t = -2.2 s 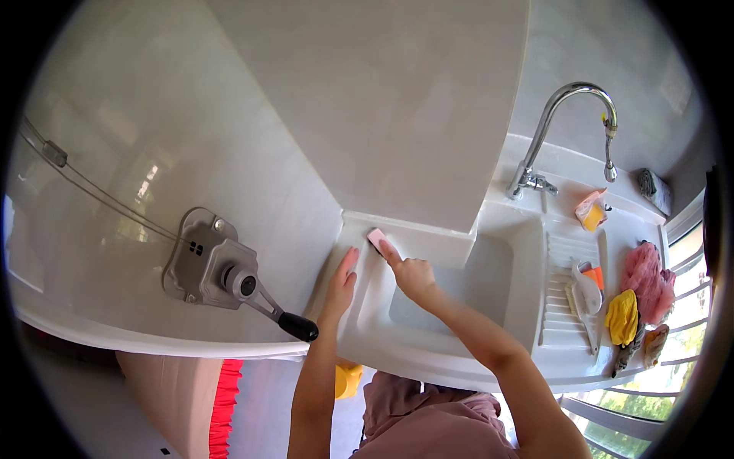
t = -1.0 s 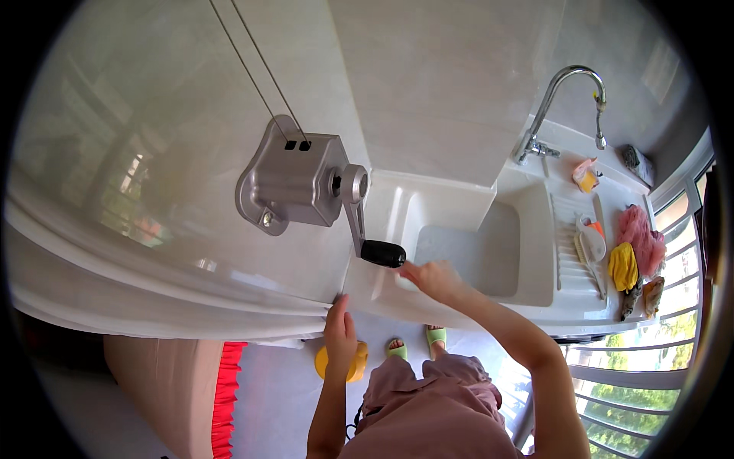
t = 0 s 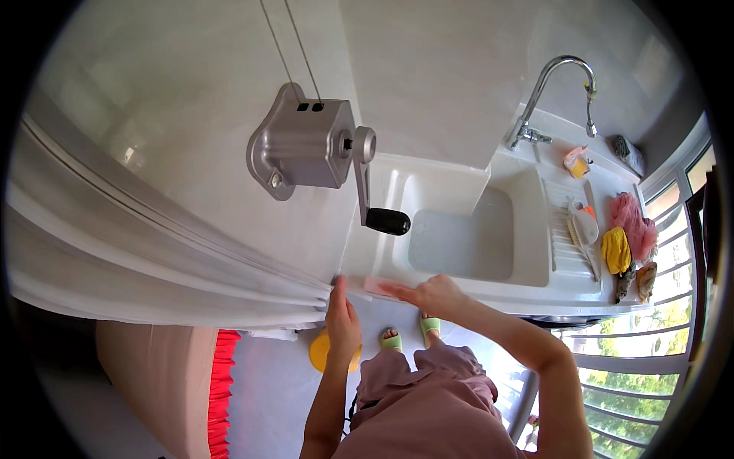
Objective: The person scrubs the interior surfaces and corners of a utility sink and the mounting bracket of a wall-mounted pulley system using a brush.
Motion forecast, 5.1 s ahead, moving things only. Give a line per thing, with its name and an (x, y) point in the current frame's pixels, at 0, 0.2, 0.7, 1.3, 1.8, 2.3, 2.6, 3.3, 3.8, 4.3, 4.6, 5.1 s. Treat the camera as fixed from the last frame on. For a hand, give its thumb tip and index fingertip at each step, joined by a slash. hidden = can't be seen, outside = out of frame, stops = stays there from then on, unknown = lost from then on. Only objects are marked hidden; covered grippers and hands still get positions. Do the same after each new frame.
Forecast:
pink scrub brush: (380, 287) (370, 282) (402, 278) (391, 263) (441, 238) (418, 237) (428, 233) (418, 255) (392, 261) (393, 257) (392, 265) (389, 274)
left hand: (345, 299)/(341, 277) (345, 295)/(339, 272) (357, 287)/(358, 263) (362, 283)/(365, 259) (364, 280)/(366, 261) (359, 289)/(359, 269) (362, 282)/(363, 264) (359, 278)/(362, 260) stops
right hand: (411, 296)/(385, 281) (402, 292)/(384, 275) (423, 281)/(400, 274) (408, 272)/(393, 250) (452, 246)/(452, 241) (440, 246)/(437, 241) (442, 238)/(443, 234) (451, 256)/(436, 246) (432, 266)/(407, 255) (431, 262)/(405, 254) (428, 264)/(406, 256) (426, 279)/(403, 269)

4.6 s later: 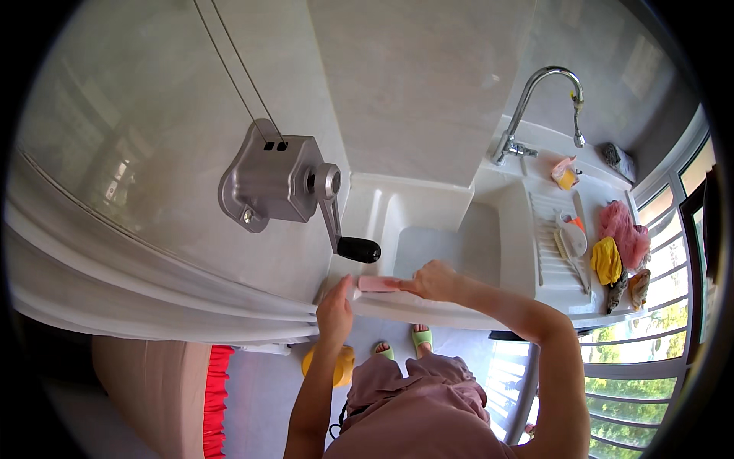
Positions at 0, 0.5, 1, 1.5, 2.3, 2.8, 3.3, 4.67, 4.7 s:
pink scrub brush: (375, 283) (372, 293) (385, 221) (373, 248) (451, 235) (571, 208) (563, 186) (377, 232) (380, 222)
left hand: (344, 296)/(348, 275) (341, 297)/(347, 274) (363, 264)/(363, 239) (362, 263)/(361, 238) (437, 256)/(445, 238) (537, 218)/(538, 209) (557, 171)/(557, 173) (360, 253)/(353, 237) (360, 253)/(353, 236)
right hand: (411, 282)/(390, 274) (409, 297)/(385, 288) (414, 240)/(395, 218) (393, 261)/(381, 233) (455, 251)/(456, 236) (572, 226)/(576, 214) (566, 200)/(566, 189) (398, 250)/(387, 227) (399, 241)/(390, 217)

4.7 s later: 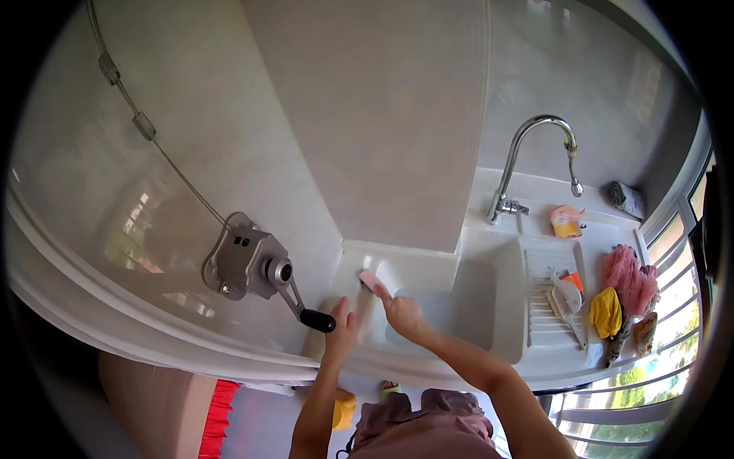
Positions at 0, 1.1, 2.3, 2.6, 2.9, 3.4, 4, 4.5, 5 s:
pink scrub brush: (373, 283) (392, 267) (386, 360) (407, 363) (401, 359) (492, 367) (506, 361) (535, 356) (520, 351)
left hand: (352, 311)/(346, 296) (351, 308)/(358, 288) (347, 329)/(354, 313) (353, 336)/(359, 324) (371, 337)/(377, 325) (393, 350)/(396, 340) (413, 351)/(415, 342) (443, 349)/(437, 349) (494, 348)/(489, 344)
right hand: (390, 301)/(382, 279) (414, 282)/(397, 262) (419, 366)/(393, 355) (442, 371)/(418, 361) (435, 372)/(414, 362) (500, 385)/(493, 371) (510, 384)/(512, 367) (538, 378)/(541, 362) (544, 370)/(537, 349)

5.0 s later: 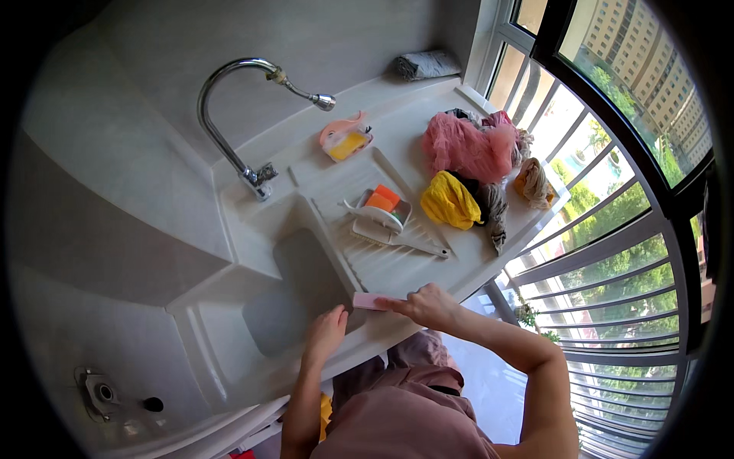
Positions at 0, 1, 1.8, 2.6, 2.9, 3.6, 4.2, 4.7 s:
pink scrub brush: (369, 302) (380, 304) (379, 301) (378, 295) (385, 300) (438, 272) (450, 262) (419, 217)
white soap dish with orange soap: (383, 209) (383, 209) (383, 209) (383, 209) (383, 209) (383, 209) (389, 202) (353, 230)
white long-handled brush: (397, 239) (397, 239) (397, 239) (397, 239) (397, 239) (397, 239) (397, 239) (370, 246)
left hand: (345, 311)/(343, 307) (348, 296)/(351, 293) (352, 294)/(354, 280) (352, 290)/(354, 278) (352, 289)/(354, 278) (363, 279)/(345, 255) (395, 236)/(398, 188) (347, 259)/(350, 234)
right hand: (416, 301)/(389, 289) (421, 305)/(390, 290) (420, 295)/(389, 286) (414, 280)/(390, 281) (419, 286)/(393, 287) (462, 287)/(444, 274) (473, 289)/(460, 263) (438, 242)/(425, 221)

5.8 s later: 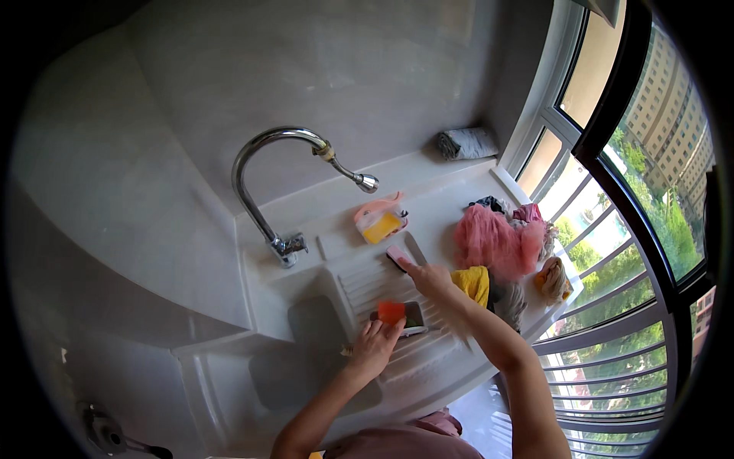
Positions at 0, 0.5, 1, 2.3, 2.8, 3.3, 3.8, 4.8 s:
pink scrub brush: (400, 259) (411, 259) (390, 263) (374, 278) (379, 269) (400, 257) (393, 247) (395, 246)
white soap dish with orange soap: (398, 318) (424, 328) stops
white long-handled brush: (396, 341) (423, 347) (408, 355) stops
left hand: (391, 337)/(403, 316) (407, 340)/(410, 312) (366, 306)/(339, 292) (354, 291)/(363, 273) (355, 281)/(374, 264) (374, 273)/(390, 256) (369, 267)/(386, 247) (370, 264)/(388, 243)
right hand: (416, 271)/(400, 257) (424, 265)/(406, 256) (406, 262)/(387, 254) (430, 250)/(436, 233) (417, 255)/(424, 231) (416, 260)/(424, 231) (420, 251)/(420, 231) (422, 249)/(419, 230)

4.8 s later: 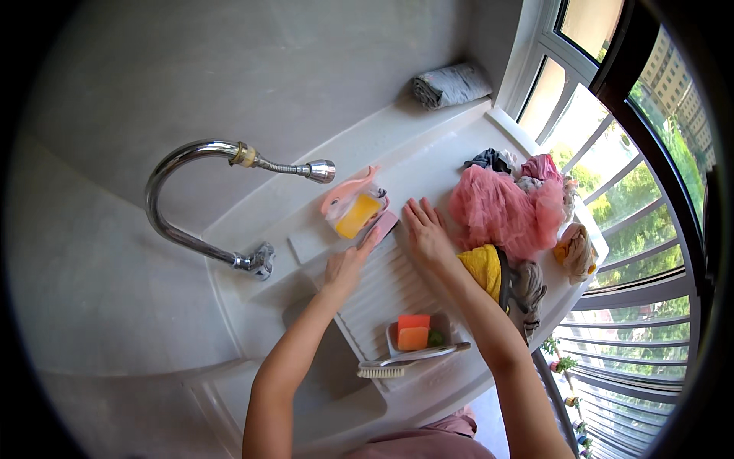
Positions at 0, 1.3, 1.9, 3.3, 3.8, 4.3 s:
pink scrub brush: (382, 228) (384, 240) (383, 247) (389, 255) (388, 262) (375, 270)
left hand: (356, 254)/(372, 227) (351, 264)/(374, 243) (349, 270)/(372, 246) (357, 289)/(374, 260) (364, 290)/(379, 262) (356, 299)/(369, 271)

